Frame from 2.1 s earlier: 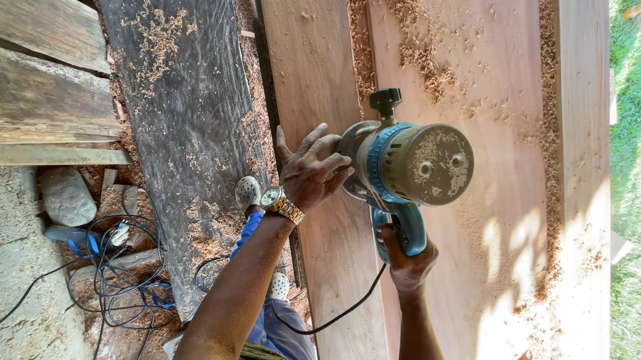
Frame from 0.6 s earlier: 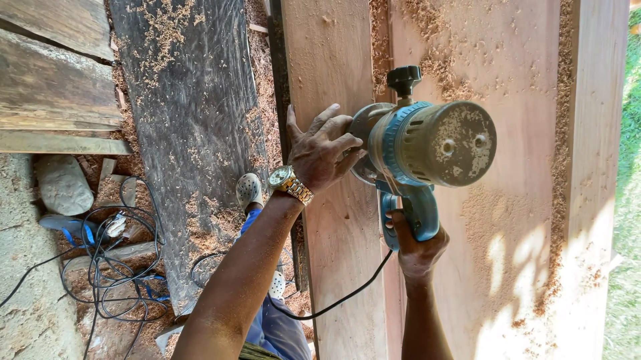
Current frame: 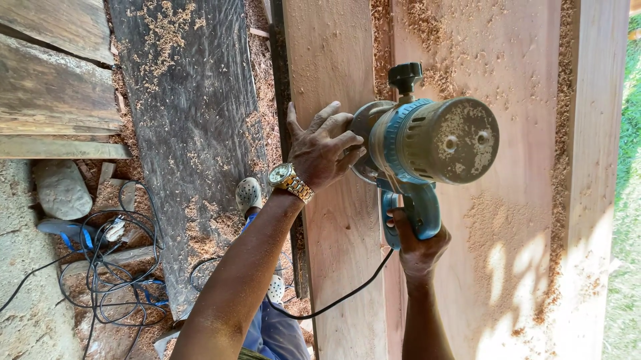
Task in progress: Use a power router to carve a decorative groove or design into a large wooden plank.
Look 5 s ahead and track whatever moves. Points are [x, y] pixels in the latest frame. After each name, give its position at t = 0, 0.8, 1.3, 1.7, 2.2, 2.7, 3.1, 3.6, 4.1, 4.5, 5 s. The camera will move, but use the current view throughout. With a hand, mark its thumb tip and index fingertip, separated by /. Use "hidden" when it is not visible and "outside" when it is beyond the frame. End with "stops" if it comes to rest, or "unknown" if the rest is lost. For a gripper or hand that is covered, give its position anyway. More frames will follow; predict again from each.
blue and grey corded power router: [421, 146] [418, 128] [416, 111] [418, 97] [418, 79] [419, 57] [416, 49] [417, 56] [419, 109] [420, 173] [422, 266]
left hand: [363, 152]/[356, 146] [360, 138]/[354, 131] [358, 123]/[352, 116] [359, 111]/[352, 104] [358, 97]/[352, 92] [360, 80]/[353, 73] [359, 73]/[353, 67] [357, 78]/[352, 73] [359, 120]/[353, 113] [364, 174]/[358, 169] [372, 259]/[365, 254]
right hand: [400, 211]/[404, 199] [397, 195]/[402, 183] [395, 179]/[399, 173] [398, 166]/[399, 161] [399, 153]/[403, 138] [401, 133]/[410, 117] [395, 130]/[410, 103] [391, 146]/[395, 139] [391, 189]/[395, 184] [394, 244]/[404, 225] [394, 324]/[404, 311]

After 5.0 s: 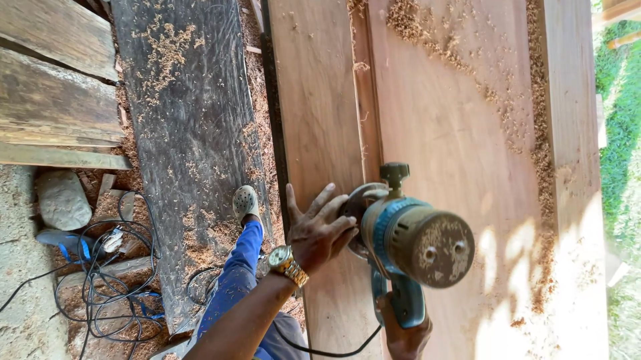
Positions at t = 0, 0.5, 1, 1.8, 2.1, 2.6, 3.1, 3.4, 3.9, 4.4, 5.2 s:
blue and grey corded power router: [406, 238] [404, 235] [400, 198] [394, 141] [391, 112] [388, 77] [385, 54] [383, 43] [382, 31] [382, 21] outside
left hand: [356, 230]/[349, 226] [356, 226]/[351, 221] [350, 195]/[345, 189] [343, 146]/[338, 139] [339, 119]/[334, 113] [336, 87]/[331, 82] [332, 64]/[327, 59] [332, 55]/[326, 50] [331, 44]/[325, 38] [330, 35]/[325, 29] [330, 16]/[324, 10]
right hand: [383, 300]/[392, 288] [383, 293]/[399, 275] [381, 260]/[393, 245] [375, 208]/[382, 199] [372, 180]/[379, 172] [369, 145]/[382, 128] [368, 124]/[379, 111] [366, 111]/[377, 97] [364, 99]/[375, 83] [364, 89]/[375, 72] [362, 66]/[372, 51]

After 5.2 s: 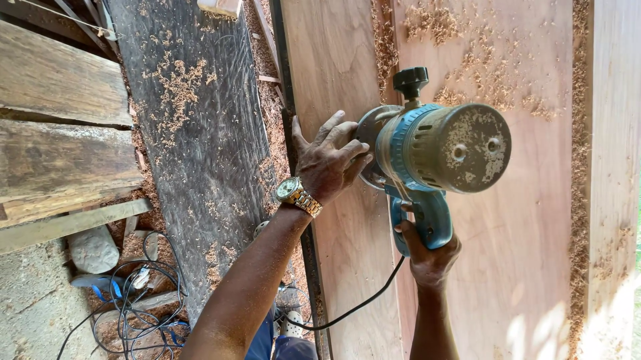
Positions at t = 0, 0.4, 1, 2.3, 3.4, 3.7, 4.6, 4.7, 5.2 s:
blue and grey corded power router: [428, 151] [426, 136] [427, 109] [423, 72] [419, 46] [418, 40] [418, 18] [417, 14] [418, 0]
left hand: [370, 159]/[364, 151] [368, 146]/[362, 139] [366, 120]/[360, 114] [361, 88]/[356, 83] [359, 66]/[353, 58] [359, 59]/[353, 52] [356, 36]/[350, 29] [356, 33]/[350, 26] [356, 21]/[349, 15]
right hand: [406, 220]/[416, 202] [405, 206]/[415, 188] [406, 181]/[414, 161] [403, 148]/[414, 124] [401, 123]/[411, 106] [402, 118]/[412, 99] [399, 98]/[411, 79] [400, 95]/[411, 76] [399, 81]/[410, 63]

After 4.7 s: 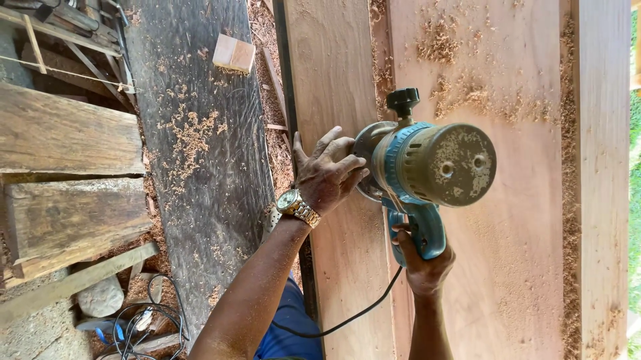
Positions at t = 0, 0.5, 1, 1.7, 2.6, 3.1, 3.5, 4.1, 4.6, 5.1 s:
blue and grey corded power router: [421, 165] [421, 154] [420, 140] [418, 122] [417, 99] [416, 89] [417, 78] [413, 65] [411, 50] [409, 34]
left hand: [367, 174]/[361, 167] [367, 163]/[361, 157] [365, 149]/[360, 143] [364, 132]/[358, 127] [364, 113]/[358, 107] [362, 103]/[355, 96] [362, 93]/[355, 85] [359, 77]/[354, 71] [358, 63]/[353, 57] [358, 48]/[352, 40]
right hand: [405, 231]/[415, 213] [404, 219]/[414, 202] [403, 206]/[414, 189] [403, 190]/[412, 172] [401, 169]/[410, 150] [399, 158]/[410, 140] [399, 147]/[409, 129] [398, 135]/[408, 118] [397, 120]/[411, 102] [395, 105]/[414, 84]

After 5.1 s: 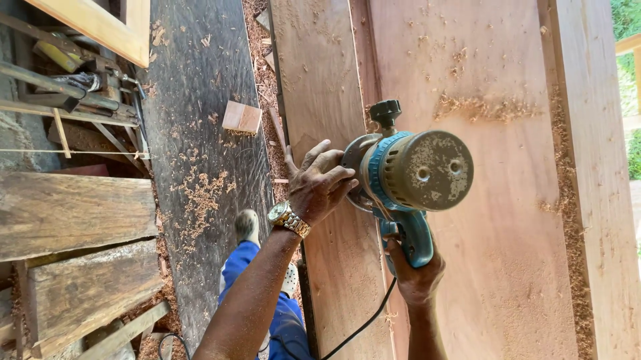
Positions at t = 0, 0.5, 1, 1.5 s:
blue and grey corded power router: [403, 173] [403, 160] [401, 149] [401, 139]
left hand: [356, 184]/[350, 176] [353, 170]/[348, 163] [351, 156]/[346, 150] [350, 147]/[344, 140]
right hand: [393, 238]/[410, 217] [391, 225]/[405, 205] [389, 212]/[401, 194] [387, 202]/[397, 185]

